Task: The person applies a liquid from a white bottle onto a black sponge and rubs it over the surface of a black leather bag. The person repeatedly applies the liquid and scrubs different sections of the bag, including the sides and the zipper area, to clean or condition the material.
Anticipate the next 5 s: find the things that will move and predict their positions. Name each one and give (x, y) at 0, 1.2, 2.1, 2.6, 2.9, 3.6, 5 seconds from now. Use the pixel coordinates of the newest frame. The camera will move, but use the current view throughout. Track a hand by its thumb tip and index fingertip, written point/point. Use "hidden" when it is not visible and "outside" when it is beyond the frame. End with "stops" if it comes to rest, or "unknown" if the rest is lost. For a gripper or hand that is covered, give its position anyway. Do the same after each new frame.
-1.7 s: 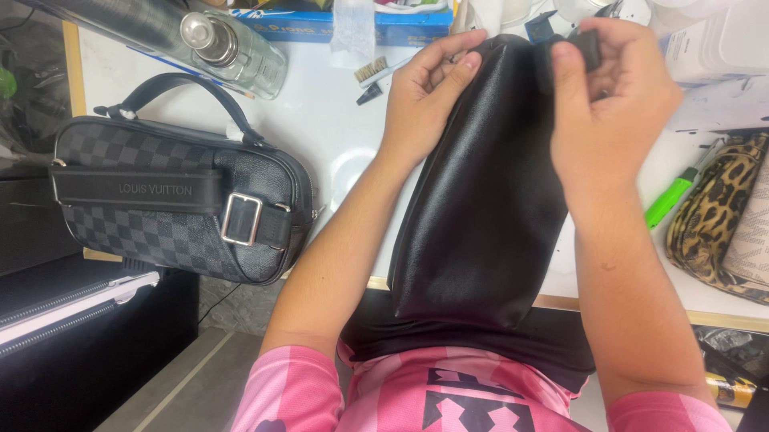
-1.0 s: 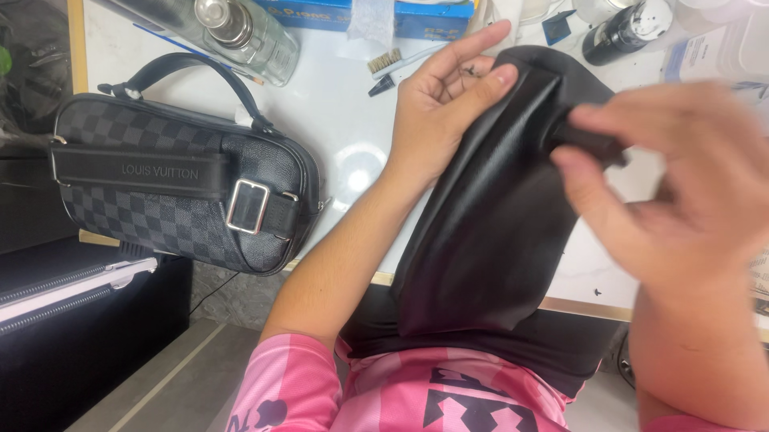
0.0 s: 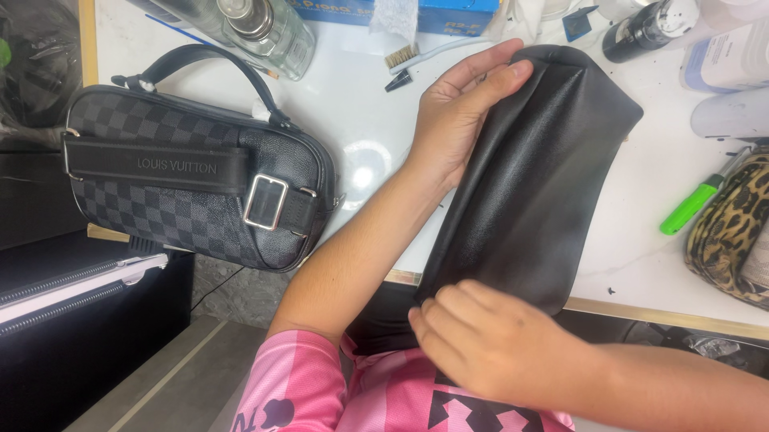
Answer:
black leather pouch: (529, 186) (520, 210) (509, 196) (512, 211) (508, 210) (505, 191) (494, 212)
black sponge applicator: hidden (567, 56) (668, 111) (629, 83) (616, 76) (555, 215) (574, 211)
left hand: (516, 74)/(520, 46) (516, 83)/(521, 51) (501, 87)/(517, 55) (507, 109)/(526, 78) (503, 103)/(521, 73) (500, 64)/(504, 31) (433, 352)/(414, 301)
right hand: (439, 344)/(418, 312) (559, 76)/(577, 41) (677, 109)/(706, 97) (643, 65)/(661, 49) (639, 72)/(667, 43) (555, 227)/(568, 207) (574, 220)/(586, 203)

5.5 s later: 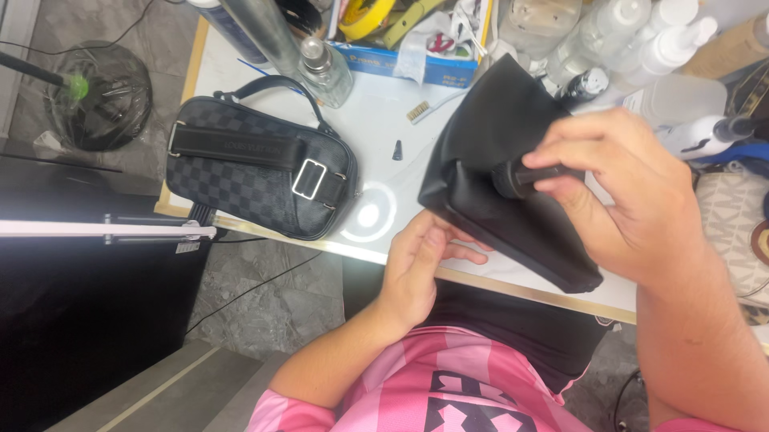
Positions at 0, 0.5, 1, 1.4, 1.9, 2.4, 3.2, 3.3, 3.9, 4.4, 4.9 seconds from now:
black leather pouch: (505, 168) (510, 142) (509, 140) (494, 160) (588, 168) (557, 190) (581, 198) (554, 184) (545, 167) stops
black sponge applicator: (525, 178) (499, 206) (487, 189) (566, 244) (766, 257) (698, 274) (559, 230) (515, 231) (569, 183) (574, 190) (577, 193)
left hand: (432, 228)/(469, 223) (441, 180)/(482, 219) (448, 187)/(485, 225) (405, 176)/(430, 187) (518, 214)/(551, 270) (450, 212)/(488, 264) (395, 241)/(369, 258) (425, 262)/(398, 236) (432, 212)/(424, 183) (484, 209)/(501, 158) (504, 194)/(524, 150)
right hand: (537, 174)/(541, 155) (563, 247)/(507, 215) (553, 207)/(510, 183) (622, 278)/(568, 249) outside (734, 277)/(705, 262) (577, 228)/(568, 204) (527, 235)/(521, 210) (574, 185)/(582, 169) (588, 191)/(587, 176) (591, 196)/(587, 181)

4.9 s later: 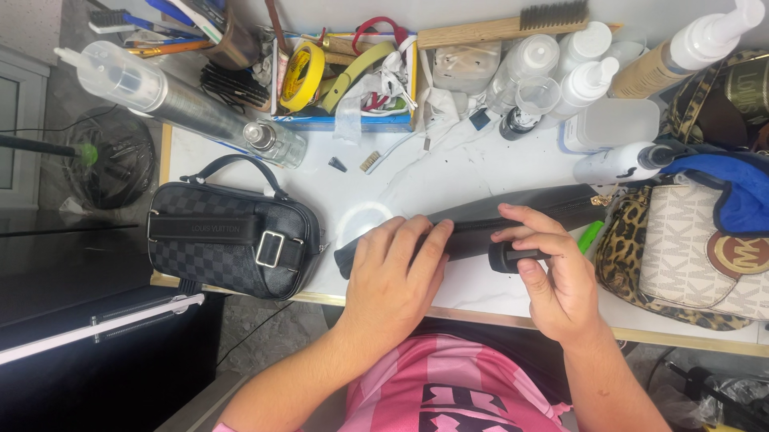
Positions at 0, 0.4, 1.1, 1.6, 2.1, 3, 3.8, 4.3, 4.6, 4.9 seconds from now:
black leather pouch: (475, 228) (490, 223) (506, 224) (491, 236) (448, 199) (461, 200) (472, 201) (472, 201) (466, 198) (470, 214)
black sponge applicator: (509, 257) (591, 263) (568, 262) (578, 238) (528, 211) (553, 229) (543, 237) (544, 237) (542, 234) (544, 250)
left hand: (439, 262)/(448, 224) (469, 244)/(471, 215) (492, 264)/(505, 231) (469, 250)/(459, 239) (400, 174)/(396, 162) (454, 142)/(455, 123) (489, 152)/(502, 125) (467, 150)/(464, 148) (409, 175)/(397, 167) (417, 198)/(406, 182)
right hand: (521, 261)/(519, 243) (619, 265)/(609, 250) (584, 259)/(580, 252) (597, 234)/(589, 227) (547, 202)/(536, 199) (576, 231)/(569, 224) (563, 236)/(558, 229) (566, 235)/(555, 230) (564, 230)/(552, 222) (566, 246)/(555, 236)

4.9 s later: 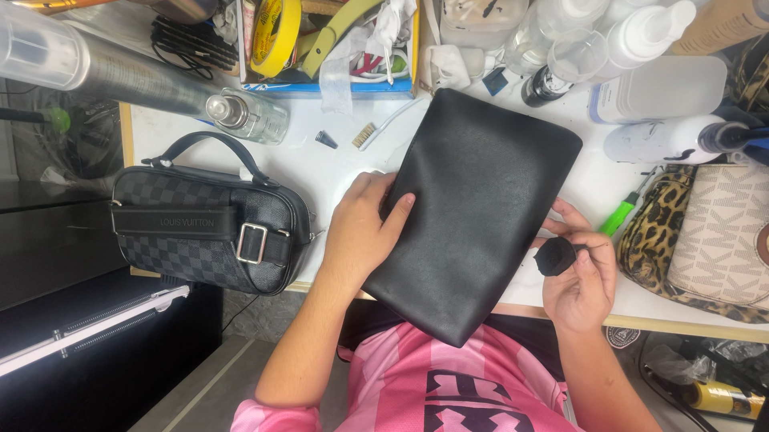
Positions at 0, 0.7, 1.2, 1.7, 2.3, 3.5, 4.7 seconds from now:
black sponge applicator: (556, 256) (567, 251) (574, 249) (577, 243) (548, 256) (500, 235) (483, 228)
white bottle with black nozzle: (670, 140) (670, 140) (670, 140) (670, 140) (670, 140) (678, 222) (639, 257)
white toothbrush: (383, 126) (389, 138) (351, 20) hidden hidden hidden hidden
left hand: (409, 198)/(397, 177) (378, 157)/(369, 155) (336, 47)/(326, 46) unknown
right hand: (583, 252)/(570, 240) (595, 251)/(582, 245) (604, 247)/(588, 241) (603, 248)/(594, 238) (556, 265)/(573, 258) (724, 251)/(686, 202) (658, 298)/(689, 234)

